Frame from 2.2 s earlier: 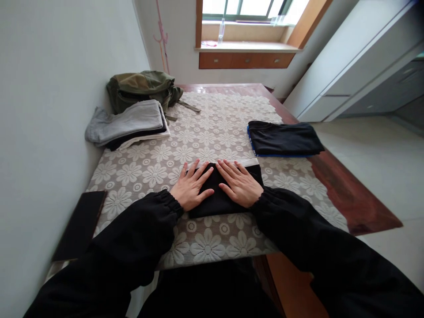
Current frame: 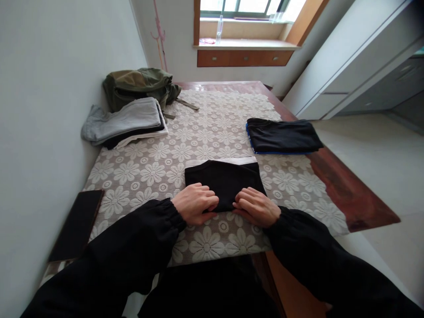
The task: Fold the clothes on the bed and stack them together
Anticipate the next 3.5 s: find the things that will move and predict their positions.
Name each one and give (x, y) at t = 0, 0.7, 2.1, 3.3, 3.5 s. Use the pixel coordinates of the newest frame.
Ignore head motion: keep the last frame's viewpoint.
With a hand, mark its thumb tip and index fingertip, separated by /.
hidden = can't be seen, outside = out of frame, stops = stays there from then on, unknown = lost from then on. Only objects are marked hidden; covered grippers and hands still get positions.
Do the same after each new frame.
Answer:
folded black garment with white stripe: (225, 185) (225, 186) (225, 181) (213, 164) (211, 159)
left hand: (216, 217)/(209, 212) (198, 218)/(185, 218) (199, 175)/(194, 166) (190, 170)/(190, 159) (189, 172)/(187, 161)
right hand: (233, 207)/(240, 212) (252, 208)/(255, 211) (198, 221)/(212, 211) unknown

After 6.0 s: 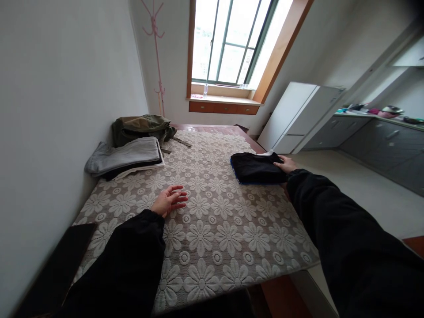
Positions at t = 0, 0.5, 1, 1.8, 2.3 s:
left hand: (183, 191)/(182, 188) (184, 193)/(184, 191) (184, 192)/(184, 190) (163, 178)/(162, 174) (153, 160)/(150, 150)
right hand: (272, 162)/(273, 156) (245, 158)/(246, 153) (241, 166)/(242, 155) (225, 184)/(226, 176) (224, 186)/(222, 177)

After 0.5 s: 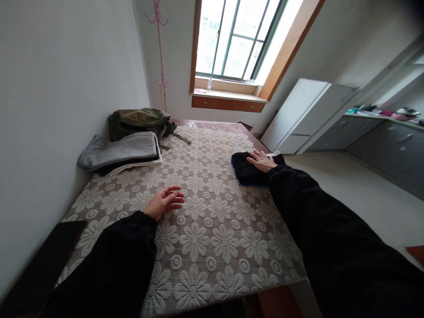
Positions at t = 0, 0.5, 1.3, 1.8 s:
left hand: (180, 192)/(180, 190) (180, 192)/(181, 189) (159, 176)/(158, 171) (149, 156)/(146, 146)
right hand: (247, 157)/(248, 152) (242, 165)/(244, 154) (224, 184)/(226, 175) (223, 185)/(222, 176)

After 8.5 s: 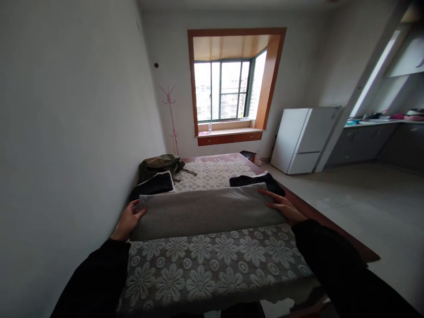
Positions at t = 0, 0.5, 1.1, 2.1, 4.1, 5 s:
gray T-shirt: (207, 212) (207, 223) (205, 220) (209, 255) (209, 285) (202, 274)
left hand: (147, 207)/(143, 203) (155, 215)/(152, 212) (147, 207)/(145, 208) (133, 254)/(135, 256) outside (288, 292)/(296, 301)
right hand: (264, 205)/(257, 193) (259, 213)/(253, 197) (262, 200)/(264, 198) (287, 241)/(285, 241) (308, 303)/(303, 311) (261, 217)/(263, 218)

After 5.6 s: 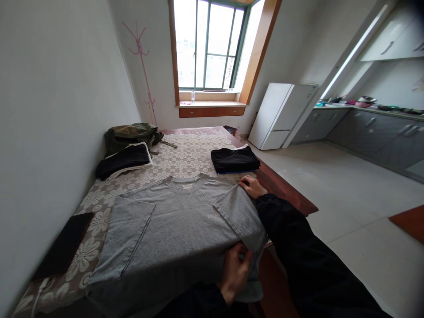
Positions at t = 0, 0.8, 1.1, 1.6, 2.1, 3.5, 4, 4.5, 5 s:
left hand: (255, 252)/(255, 256) (133, 218)/(133, 205) (139, 220)/(136, 205) (145, 234)/(146, 213) (131, 262)/(136, 237) (89, 290)/(98, 276) (82, 298)/(98, 282) (90, 271)/(96, 262) (125, 196)/(120, 200)
right hand: (240, 183)/(240, 185) (224, 207)/(221, 192) (224, 205)/(220, 195) (215, 203)/(217, 203) (228, 189)/(227, 191) (242, 183)/(242, 183) (244, 181)/(243, 180) (241, 181)/(243, 183) (242, 182)/(246, 185)

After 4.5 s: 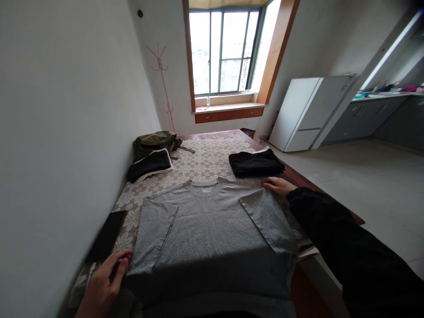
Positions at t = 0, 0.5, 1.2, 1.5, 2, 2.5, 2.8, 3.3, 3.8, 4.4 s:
left hand: (126, 261)/(130, 254) (151, 197)/(146, 201) (154, 195)/(149, 198) (156, 194)/(153, 198) (173, 188)/(171, 188) (177, 187)/(175, 185) (179, 197)/(181, 187) (184, 204)/(186, 191) (158, 224)/(159, 208) (144, 270)/(148, 247)
right hand: (263, 186)/(265, 187) (264, 187)/(269, 190) (261, 187)/(265, 189) (261, 186)/(264, 189) (251, 184)/(254, 185) (250, 185)/(254, 186) (252, 186)/(251, 183) (223, 191)/(220, 179) (262, 198)/(255, 188) (291, 227)/(283, 219)

